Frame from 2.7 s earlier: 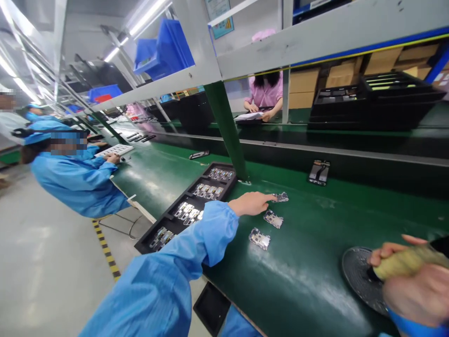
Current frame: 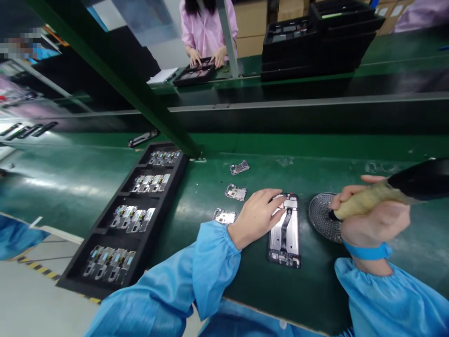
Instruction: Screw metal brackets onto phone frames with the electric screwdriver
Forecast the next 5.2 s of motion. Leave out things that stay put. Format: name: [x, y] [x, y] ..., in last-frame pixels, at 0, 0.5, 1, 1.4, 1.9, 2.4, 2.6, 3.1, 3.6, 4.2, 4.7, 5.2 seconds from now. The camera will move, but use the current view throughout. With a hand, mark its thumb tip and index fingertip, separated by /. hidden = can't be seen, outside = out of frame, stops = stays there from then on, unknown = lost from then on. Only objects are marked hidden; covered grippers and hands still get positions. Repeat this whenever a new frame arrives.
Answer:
electric screwdriver with taped grip: [386, 194] [384, 192] [388, 192] [387, 192] [385, 191] [379, 192] [377, 192] [377, 192] [379, 192] [384, 193] stops
phone frame with flex cable: [284, 230] [284, 230] [283, 231] [285, 232] [289, 231] [292, 232] [291, 231] [294, 234] [296, 233] [291, 257] stops
metal bracket: [236, 192] [236, 192] [236, 192] [236, 192] [236, 192] [236, 192] [236, 192] [236, 192] [236, 192] [236, 192] [239, 194] [291, 217]
left hand: [283, 210]/[286, 200] [284, 196]/[283, 196] [283, 194]/[284, 197] [282, 194]/[283, 196] [280, 192]/[284, 196] [293, 193]/[292, 194] [291, 194]/[290, 196] [285, 196]/[287, 200] [283, 191]/[284, 191] [292, 215]/[293, 209] [236, 197]/[240, 190] [291, 224]/[293, 215]
right hand: [397, 197]/[363, 181] [394, 199]/[364, 181] [398, 199]/[364, 180] [400, 200]/[364, 180] [396, 200]/[363, 180] [386, 198]/[363, 179] [386, 199]/[361, 180] [383, 197]/[359, 183] [390, 199]/[363, 181] [399, 205]/[364, 185] stops

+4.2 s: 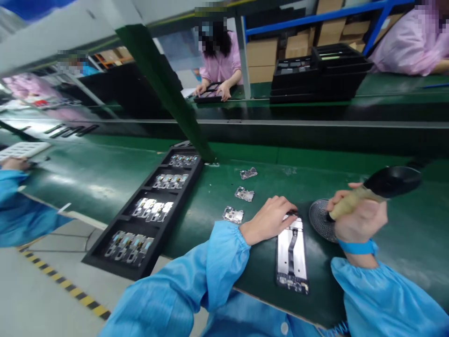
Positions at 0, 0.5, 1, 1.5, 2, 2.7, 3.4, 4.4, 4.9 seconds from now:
electric screwdriver with taped grip: [365, 194] [363, 195] [364, 192] [364, 193] [362, 193] [350, 197] [336, 195] [376, 190] [368, 202]
metal bracket: [244, 194] [247, 196] [292, 217] [292, 221] [293, 223] stops
left hand: [293, 217]/[294, 212] [244, 199]/[248, 193] [292, 223]/[294, 216] [292, 230]/[290, 222] [290, 231]/[290, 224] [291, 235]/[293, 228] [292, 236]/[292, 228] [289, 232]/[291, 227] [283, 212]/[288, 215]
right hand: [374, 201]/[351, 189] [374, 201]/[350, 187] [372, 200]/[349, 185] [371, 198]/[349, 186] [373, 198]/[350, 188] [364, 206]/[334, 185] [341, 203]/[320, 188] [387, 197]/[357, 187] [393, 213]/[346, 188]

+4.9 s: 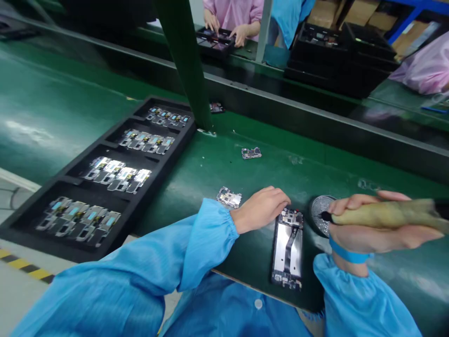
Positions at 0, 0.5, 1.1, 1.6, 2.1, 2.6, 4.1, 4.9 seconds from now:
electric screwdriver with taped grip: [407, 213] [341, 196] [422, 206] [408, 200] [373, 214] [342, 209] [385, 199] [376, 196]
left hand: [286, 203]/[289, 206] [286, 206]/[286, 208] [284, 204]/[287, 208] [283, 204]/[287, 207] [286, 205]/[289, 208] [286, 206]/[289, 209] [305, 179]/[304, 164] [304, 165]/[307, 157]
right hand: [444, 232]/[378, 193] [352, 210]/[320, 186] [444, 215]/[389, 194] [423, 208]/[378, 192] [395, 230]/[343, 195] [355, 221]/[320, 196] [404, 208]/[365, 191] [389, 204]/[361, 189]

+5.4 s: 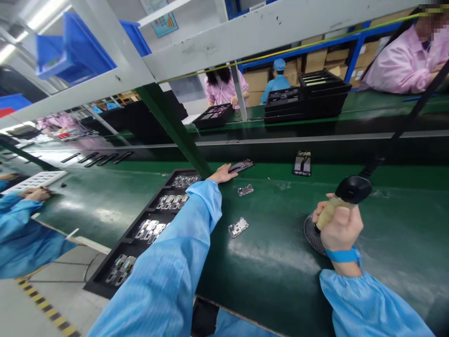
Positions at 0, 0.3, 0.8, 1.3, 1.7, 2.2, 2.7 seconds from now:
phone frame with flex cable: [240, 167] [242, 164] [260, 173] [256, 161] [264, 216] [270, 247] [272, 243]
left hand: [237, 172]/[234, 166] [239, 169]/[236, 163] [256, 178]/[255, 169] [255, 165]/[251, 161] [254, 210]/[262, 201] [268, 220]/[272, 219] [291, 172]/[291, 173]

